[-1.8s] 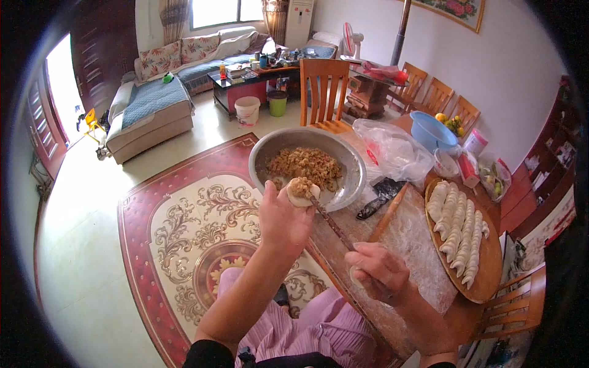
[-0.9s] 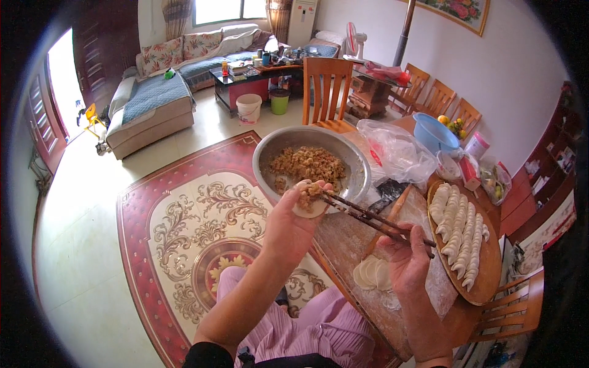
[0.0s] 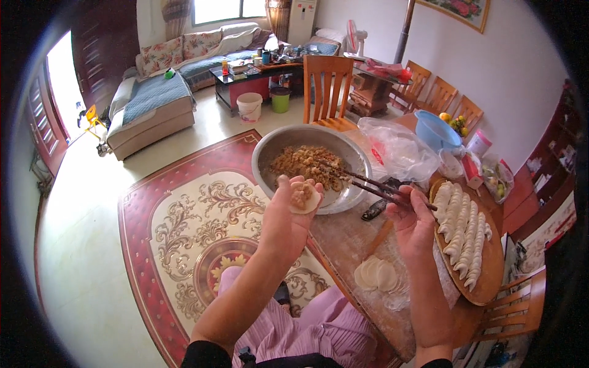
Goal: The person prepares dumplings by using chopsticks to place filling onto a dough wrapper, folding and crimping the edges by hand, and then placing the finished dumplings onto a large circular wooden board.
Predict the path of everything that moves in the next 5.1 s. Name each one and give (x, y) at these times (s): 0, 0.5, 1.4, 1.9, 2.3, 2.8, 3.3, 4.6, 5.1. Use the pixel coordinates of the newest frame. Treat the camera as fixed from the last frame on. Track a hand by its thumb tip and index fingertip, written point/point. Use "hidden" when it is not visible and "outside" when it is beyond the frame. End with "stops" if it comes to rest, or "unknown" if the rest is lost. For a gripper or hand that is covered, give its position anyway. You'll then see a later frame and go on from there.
pair of dark wooden chopsticks: (382, 189) (369, 207) (374, 193) stops
dumpling wrapper with filling: (303, 197) (310, 197) (313, 210) (342, 248) (351, 259) (360, 261) (360, 269) (361, 274) (365, 276)
left hand: (289, 181)/(300, 180) (291, 182)/(312, 176) (309, 198)/(313, 190) (337, 237)/(343, 229) (343, 243)/(357, 241) (362, 256)/(370, 255) (361, 279)/(367, 252) (361, 283)/(360, 264) (361, 287)/(360, 274)
right hand: (419, 191)/(405, 188) (414, 206)/(401, 207) (372, 197)/(373, 188) (364, 255)/(365, 239) (363, 271)/(368, 257) (364, 274)/(372, 271) (372, 275)/(380, 267) (375, 276)/(378, 271) (378, 276)/(380, 268)

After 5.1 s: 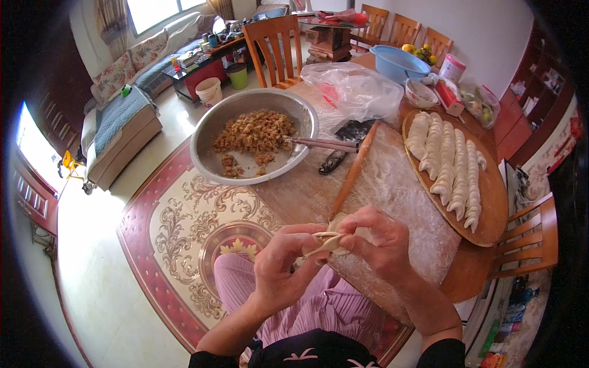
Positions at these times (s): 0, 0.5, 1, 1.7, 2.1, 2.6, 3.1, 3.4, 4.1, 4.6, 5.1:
dumpling wrapper with filling: (325, 243) (325, 243) (324, 244) (328, 245) (327, 247) (326, 249) (349, 209) (356, 200) (348, 206) (349, 213) (345, 225)
left hand: (324, 256)/(317, 241) (322, 252)/(312, 233) (329, 253)/(314, 224) (333, 253)/(322, 222) (332, 253)/(322, 219) (334, 256)/(326, 221) (326, 207)/(316, 183) (242, 128)/(245, 126) (322, 217)/(316, 209) (326, 219)/(322, 209) (331, 219)/(326, 211)
right hand: (340, 240)/(342, 230) (337, 243)/(340, 232) (339, 242)/(344, 233) (337, 247)/(339, 239) (335, 249)/(340, 241) (331, 252)/(336, 243) (344, 223)/(333, 208) (360, 214)/(346, 201) (350, 219)/(339, 199) (350, 224)/(342, 205) (339, 236)/(339, 213)

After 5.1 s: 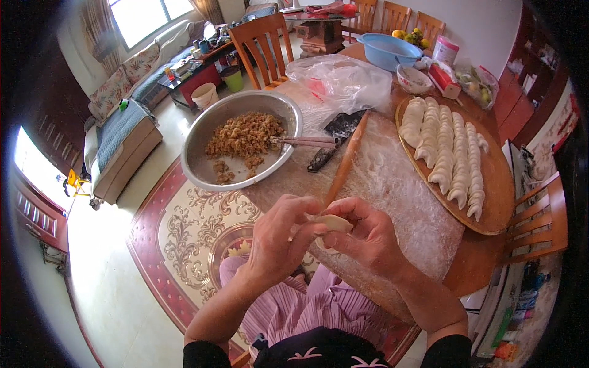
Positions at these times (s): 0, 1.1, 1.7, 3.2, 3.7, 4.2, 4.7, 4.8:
dumpling wrapper with filling: (331, 224) (326, 233) (322, 205) (484, 153) (485, 148) stops
left hand: (318, 219)/(311, 211) (318, 237)/(318, 218) (322, 216)/(318, 191) (472, 163)/(475, 154) (456, 132)/(453, 131) (327, 203)/(326, 201) (323, 243)/(325, 234) (323, 244)/(325, 234)
right hand: (327, 236)/(327, 211) (322, 243)/(324, 222) (336, 225)/(337, 190) (481, 157)/(483, 155) (485, 153)/(488, 150) (410, 218)/(407, 217) (364, 229)/(364, 219) (365, 230)/(367, 222)

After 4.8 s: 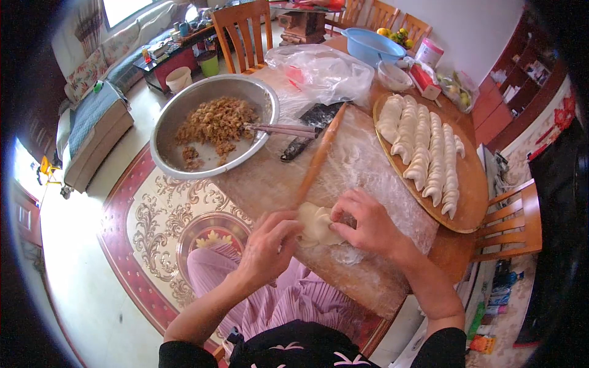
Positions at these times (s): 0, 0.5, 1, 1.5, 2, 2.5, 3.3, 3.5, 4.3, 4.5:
pair of dark wooden chopsticks: (283, 130) (283, 130) (283, 130) (271, 112) (228, 127) (223, 136) (224, 203) (237, 215) (267, 176) (277, 180)
dumpling wrapper with filling: (320, 223) (329, 223) (283, 205) (242, 227) (210, 216) (187, 210) (190, 163) (194, 163) (205, 170) (207, 172)
left hand: (296, 236)/(297, 226) (327, 229)/(329, 202) (277, 207)/(290, 199) (239, 222)/(250, 216) (205, 211)/(214, 199) (172, 204)/(181, 192) (167, 160)/(188, 142) (171, 164)/(187, 146) (175, 169)/(198, 151) (175, 172)/(200, 152)
right hand: (339, 222)/(341, 214) (345, 224)/(344, 210) (312, 161)/(321, 135) (253, 104)/(267, 114) (227, 121)/(227, 126) (227, 120)/(223, 131) (244, 232)/(228, 220) (257, 241)/(240, 232) (308, 170)/(292, 171) (314, 168)/(297, 172)

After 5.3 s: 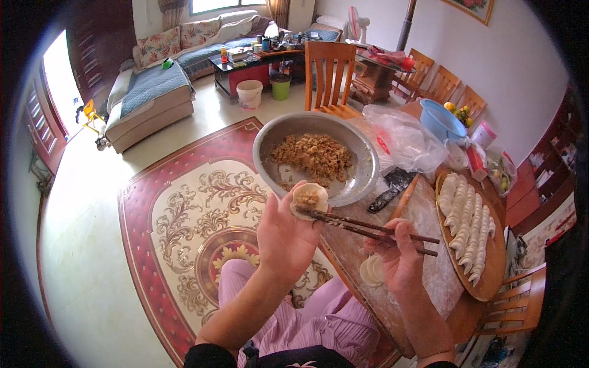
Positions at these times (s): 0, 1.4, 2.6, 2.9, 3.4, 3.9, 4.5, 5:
pair of dark wooden chopsticks: (370, 230) (376, 181) (370, 216) (395, 179) (364, 179) (366, 185) stops
dumpling wrapper with filling: (309, 201) (287, 220) (296, 215) (296, 220) (293, 231) (351, 257) (366, 257) (375, 266)
left hand: (271, 195)/(304, 184) (268, 214)/(287, 203) (262, 207)/(296, 197) (276, 209)/(299, 202) (279, 224)/(299, 212) (342, 245)/(357, 238) (358, 249)/(367, 241) (378, 269)/(379, 254)
right hand: (406, 225)/(392, 226) (392, 168)/(382, 173) (415, 198)/(399, 204) (413, 165)/(399, 171) (377, 200)/(385, 184) (361, 268)/(360, 266) (374, 273)/(378, 265) (383, 268)/(389, 261)

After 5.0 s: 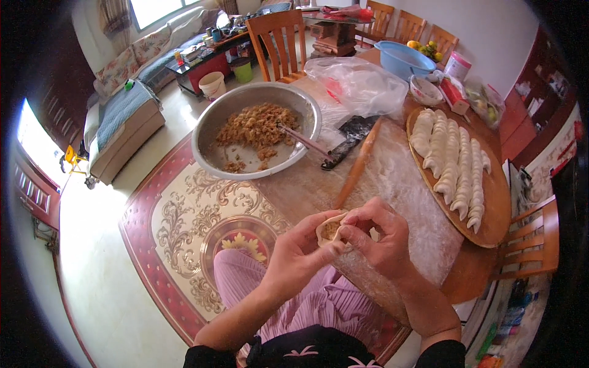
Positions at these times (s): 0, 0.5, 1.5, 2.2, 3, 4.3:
left hand: (336, 235)/(338, 217) (325, 245)/(323, 217) (333, 243)/(327, 227) (333, 249)/(321, 217) (338, 254)/(324, 215) (333, 248)/(332, 212)
right hand: (342, 233)/(347, 223) (339, 236)/(343, 220) (345, 235)/(349, 230) (345, 234)/(350, 228) (344, 237)/(348, 228) (338, 243)/(339, 235)

